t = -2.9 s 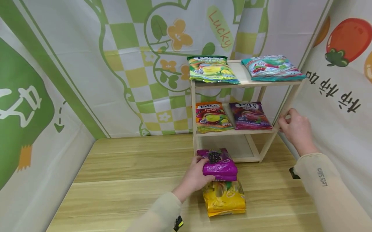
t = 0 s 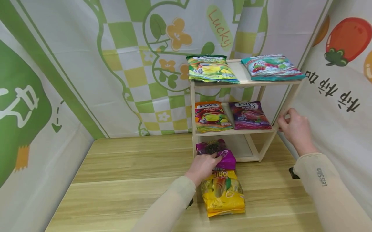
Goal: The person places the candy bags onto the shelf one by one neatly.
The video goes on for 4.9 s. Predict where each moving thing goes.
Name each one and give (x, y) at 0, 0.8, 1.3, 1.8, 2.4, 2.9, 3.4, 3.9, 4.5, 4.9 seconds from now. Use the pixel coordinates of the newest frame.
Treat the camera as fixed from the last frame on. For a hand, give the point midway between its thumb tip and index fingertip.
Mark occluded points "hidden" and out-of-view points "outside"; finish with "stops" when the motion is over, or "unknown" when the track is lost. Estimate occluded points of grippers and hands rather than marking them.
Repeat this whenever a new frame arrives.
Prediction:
purple candy bag: (216, 155) (216, 154) (214, 151) stops
left hand: (212, 159) (211, 157) (208, 155) (208, 154) (208, 154) (206, 149) (195, 143) (191, 135) stops
right hand: (274, 117) (274, 117) (274, 117) (274, 117) (274, 117) (274, 117) (274, 117) (274, 117) (273, 117) (266, 131)

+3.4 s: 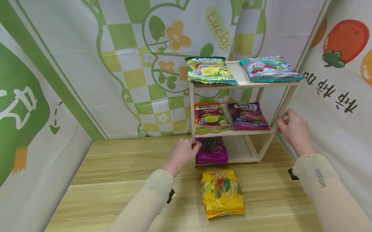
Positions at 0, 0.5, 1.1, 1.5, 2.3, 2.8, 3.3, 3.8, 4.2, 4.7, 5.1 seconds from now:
yellow candy bag: (223, 193) (223, 193) (223, 193) (223, 193) (223, 193) (223, 193) (222, 194) (221, 193) (221, 194) (228, 197) (235, 197)
left hand: (194, 144) (190, 136) stops
right hand: (273, 118) (273, 118) (272, 118) (265, 132) (242, 163) (231, 176) (219, 183) (221, 183) (222, 183) (228, 184) (234, 182)

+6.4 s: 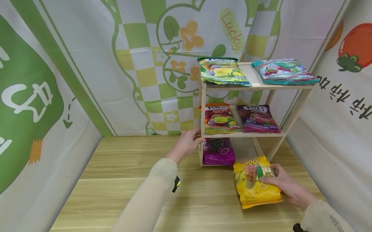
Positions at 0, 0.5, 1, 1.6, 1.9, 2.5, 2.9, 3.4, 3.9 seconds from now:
yellow candy bag: (257, 182) (259, 178) (259, 176) (258, 174) (257, 172) (256, 169) stops
right hand: (258, 171) (260, 168) (261, 166) (260, 164) (260, 162) (259, 160) (256, 162) (257, 163) (260, 164)

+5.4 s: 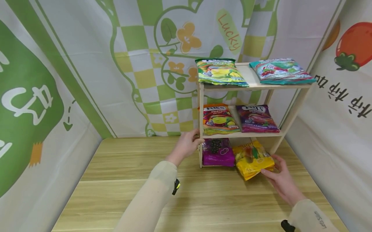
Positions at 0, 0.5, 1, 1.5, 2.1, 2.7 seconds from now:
yellow candy bag: (253, 160) (252, 160) (251, 159) (249, 158) (248, 156) (246, 152)
right hand: (259, 160) (253, 165) (252, 166) (246, 164) (244, 161) (243, 157)

